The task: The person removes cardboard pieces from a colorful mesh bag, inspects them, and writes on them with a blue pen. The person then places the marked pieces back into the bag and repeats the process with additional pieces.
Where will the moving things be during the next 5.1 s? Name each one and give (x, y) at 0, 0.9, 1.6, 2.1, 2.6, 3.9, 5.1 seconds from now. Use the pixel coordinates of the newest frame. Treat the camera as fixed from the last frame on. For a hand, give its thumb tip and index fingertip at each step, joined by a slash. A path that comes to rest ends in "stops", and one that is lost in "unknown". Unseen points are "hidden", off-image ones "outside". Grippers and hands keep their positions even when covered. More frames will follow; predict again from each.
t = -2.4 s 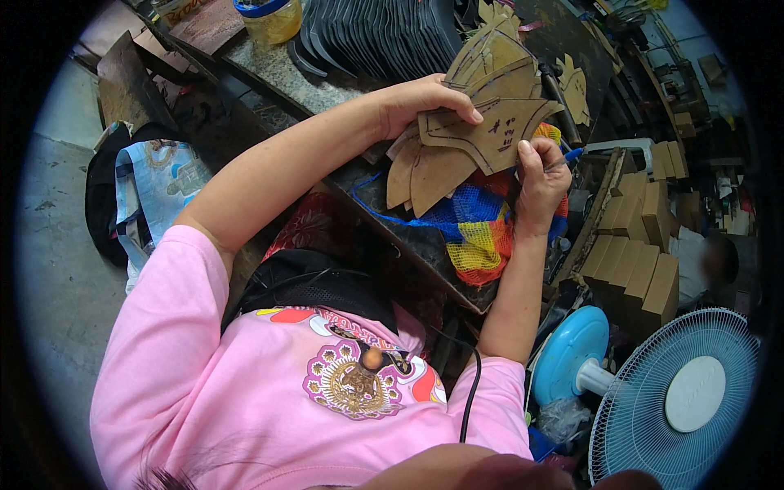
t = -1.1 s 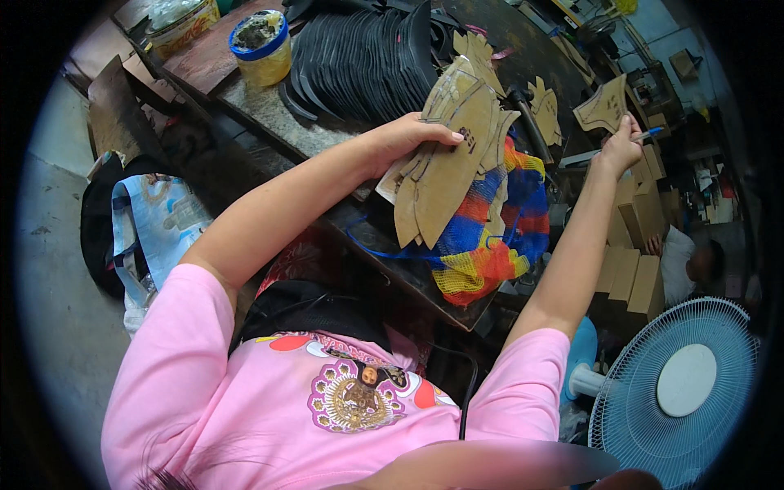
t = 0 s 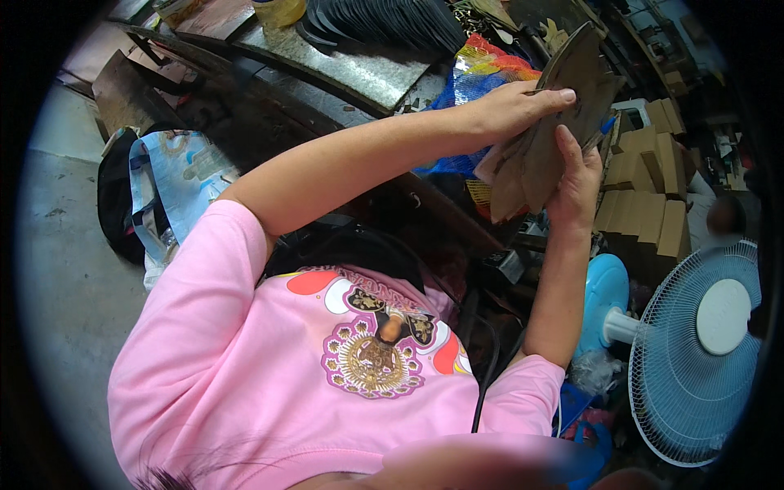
colorful mesh bag: (478, 104) (470, 140) (458, 156) (468, 170) (472, 146) (482, 148) (493, 131)
blue pen: (603, 130) (601, 176) (548, 90) (530, 70) (522, 191) (522, 144) (539, 142)
thick stack of cardboard patterns: (551, 129) (547, 187) (523, 160) (504, 142) (480, 122) (493, 129) (493, 119)
left hand: (571, 93)/(561, 106) (469, 79)/(488, 60) (492, 99)/(534, 69) (508, 154)/(511, 125) (467, 104)/(461, 92) (456, 154)/(462, 140) (449, 111)/(465, 108)
right hand: (562, 132)/(559, 115) (564, 189)/(552, 169) (518, 111)/(511, 104) (516, 82)/(504, 103) (516, 192)/(529, 192) (511, 168)/(526, 140) (536, 156)/(537, 138)

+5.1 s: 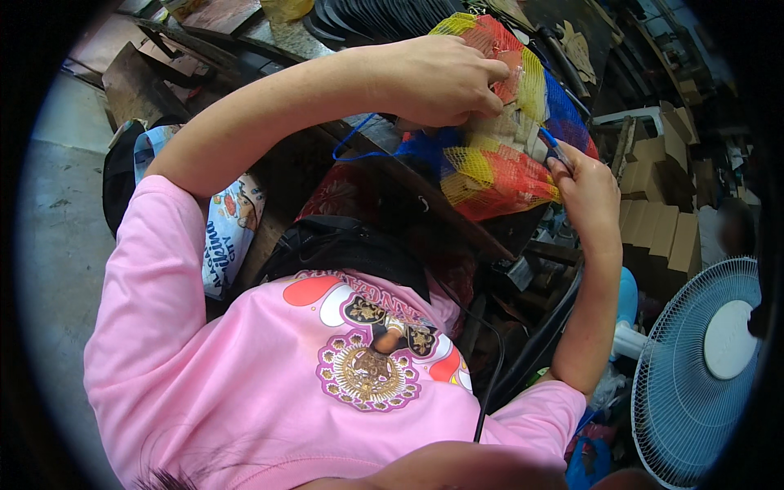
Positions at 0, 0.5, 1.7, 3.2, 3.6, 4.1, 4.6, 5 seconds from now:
colorful mesh bag: (508, 135) (504, 140) (510, 136) (512, 127) (516, 133) (522, 106) (614, 189) outside
blue pen: (555, 148) (530, 166) (568, 161) (547, 216) (591, 180) hidden hidden hidden
thick stack of cardboard patterns: (508, 122) (508, 142) (522, 134) hidden (526, 179) hidden hidden hidden
left hand: (463, 112)/(480, 109) (480, 141)/(504, 138) (479, 142)/(501, 140) (469, 139)/(482, 117) (454, 145)/(468, 97) (518, 172)/(531, 161) (512, 76)/(503, 70) (514, 86)/(501, 77)
right hand: (552, 163)/(553, 144) (527, 180)/(524, 154) (546, 158)/(558, 171) (533, 204)/(566, 201) (574, 183)/(579, 180) (504, 206)/(550, 151) (684, 177)/(687, 154) unknown

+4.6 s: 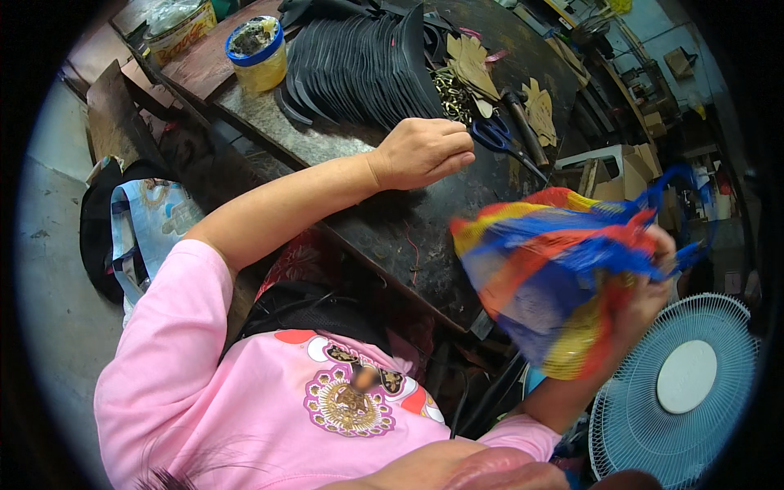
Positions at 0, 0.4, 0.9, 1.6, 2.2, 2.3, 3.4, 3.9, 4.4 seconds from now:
colorful mesh bag: (557, 276) (594, 53) (512, 56) (515, 63) stops
blue pen: hidden hidden hidden (482, 84) (481, 74) (477, 79) (444, 144) (485, 78) (476, 97)
small stack of cardboard patterns: (472, 67) (472, 67) (472, 67) (465, 62) (466, 56) (465, 58) (423, 81) (431, 99) (424, 90)
long-necked cardboard pattern: hidden hidden hidden hidden hidden hidden (463, 64) (473, 72) (445, 63)
left hand: (469, 159)/(461, 152) (472, 167)/(459, 159) (470, 179)/(458, 170) (472, 184)/(458, 177) (473, 184)/(459, 176) (472, 185)/(458, 177) (446, 81)/(468, 101) (443, 104)/(450, 103) (434, 70)/(450, 86)
right hand: (632, 254)/(639, 228) (639, 46)/(646, 48) (508, 76)/(508, 84) (474, 98)/(485, 88) (475, 99)/(486, 74) (470, 102)/(482, 76) (475, 160)/(463, 129) (481, 90)/(484, 77) (486, 104)/(480, 90)

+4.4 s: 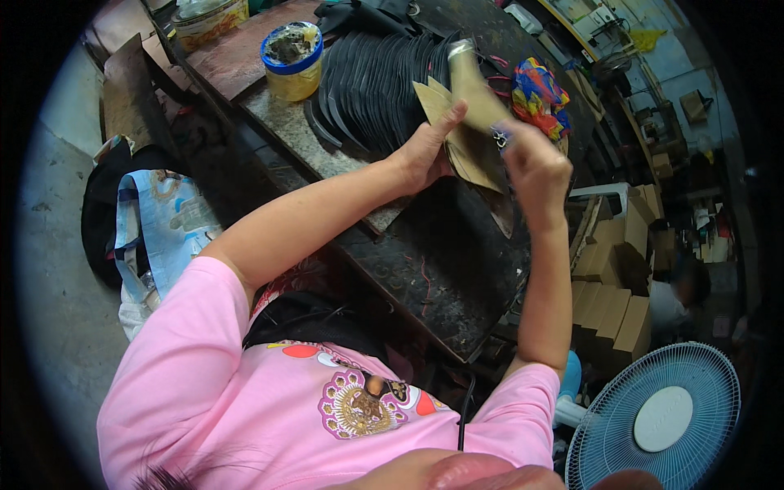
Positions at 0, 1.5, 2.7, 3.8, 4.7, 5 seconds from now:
colorful mesh bag: (539, 96) (561, 80) (492, 237) (479, 252) (463, 281) (470, 274)
blue pen: (501, 136) hidden (617, 289) (581, 352) (544, 318) (557, 292)
small stack of cardboard patterns: (466, 147) (467, 145) (570, 294) (537, 335) (486, 341) (506, 298)
long-necked cardboard pattern: (478, 98) (473, 125) (601, 251) (561, 311) (493, 312) (515, 285)
left hand: (467, 107)/(477, 119) (465, 133)/(473, 129) (595, 246)/(592, 239) (492, 198)/(546, 190) (502, 256)/(560, 238) (492, 246)/(523, 234)
right hand: (509, 144)/(507, 130) (610, 64)/(607, 46) (605, 298)/(579, 265) (548, 344)/(559, 314) (506, 336)/(500, 299) (526, 293)/(520, 264)

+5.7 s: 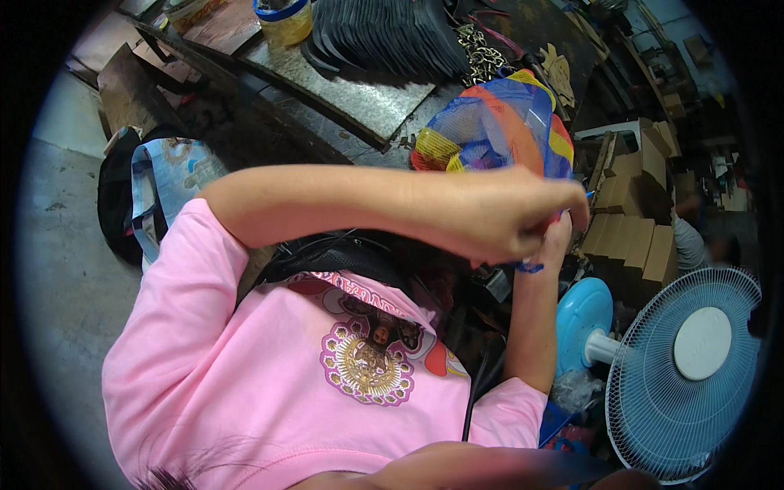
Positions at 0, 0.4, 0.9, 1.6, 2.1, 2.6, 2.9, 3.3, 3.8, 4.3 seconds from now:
colorful mesh bag: (500, 132) (494, 155) (518, 112) (497, 118) (478, 137) (602, 94) outside (502, 14) stops
blue pen: (589, 196) hidden hidden hidden hidden hidden hidden (510, 15) (568, 86) (570, 62)
curved cardboard pattern with markings: hidden hidden hidden hidden hidden hidden hidden hidden (555, 66) (518, 45)
left hand: (535, 241)/(577, 225) (584, 91)/(600, 71) (512, 172)/(544, 149) (503, 215)/(514, 190) (442, 80)/(444, 67) (448, 108)/(446, 93) (445, 105)/(442, 92) stops
right hand: (552, 197)/(540, 183) (539, 170)/(526, 162) (534, 157)/(541, 141) (452, 223)/(474, 177) (486, 197)/(480, 163) (656, 33)/(666, 50) outside (511, 25)/(516, 14) (554, 93)/(576, 90) (551, 63)/(566, 74)

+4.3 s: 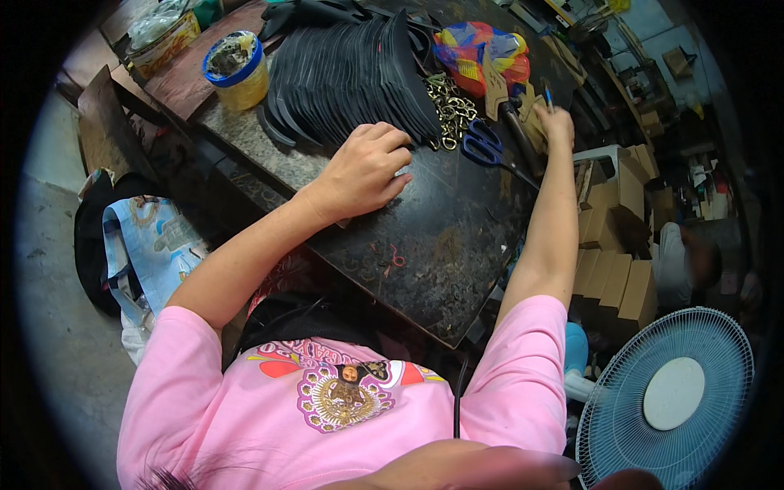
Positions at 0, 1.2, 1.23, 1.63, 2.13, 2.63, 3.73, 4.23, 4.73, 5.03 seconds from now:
blue pen: (548, 100) (541, 221) (542, 235) (538, 243) (538, 235) (532, 276) (452, 266) (457, 275) (467, 261) (460, 262)
leaf-shaped cardboard pattern: (534, 120) (509, 178) (510, 181) (522, 187) (518, 187) (491, 242) (440, 237) stops
black leather piece: hidden hidden hidden hidden hidden (435, 261) (422, 283) (426, 292) (429, 283) (427, 284)
left hand: (407, 178)/(404, 163) (420, 162)/(432, 147) (426, 155)/(438, 139) (431, 110)/(430, 102) (445, 110)/(441, 100) (413, 255)/(433, 236) (419, 251)/(428, 211) (422, 258)/(432, 207) (429, 242)/(434, 196) (426, 241)/(434, 196)
right hand: (527, 103)/(543, 112) (521, 198)/(523, 197) (517, 210)/(520, 209) (520, 223)/(525, 219) (521, 217)/(525, 216) (504, 269)/(515, 245) (439, 271)/(453, 246) (441, 278)/(455, 252) (447, 268)/(462, 242) (440, 269)/(456, 243)

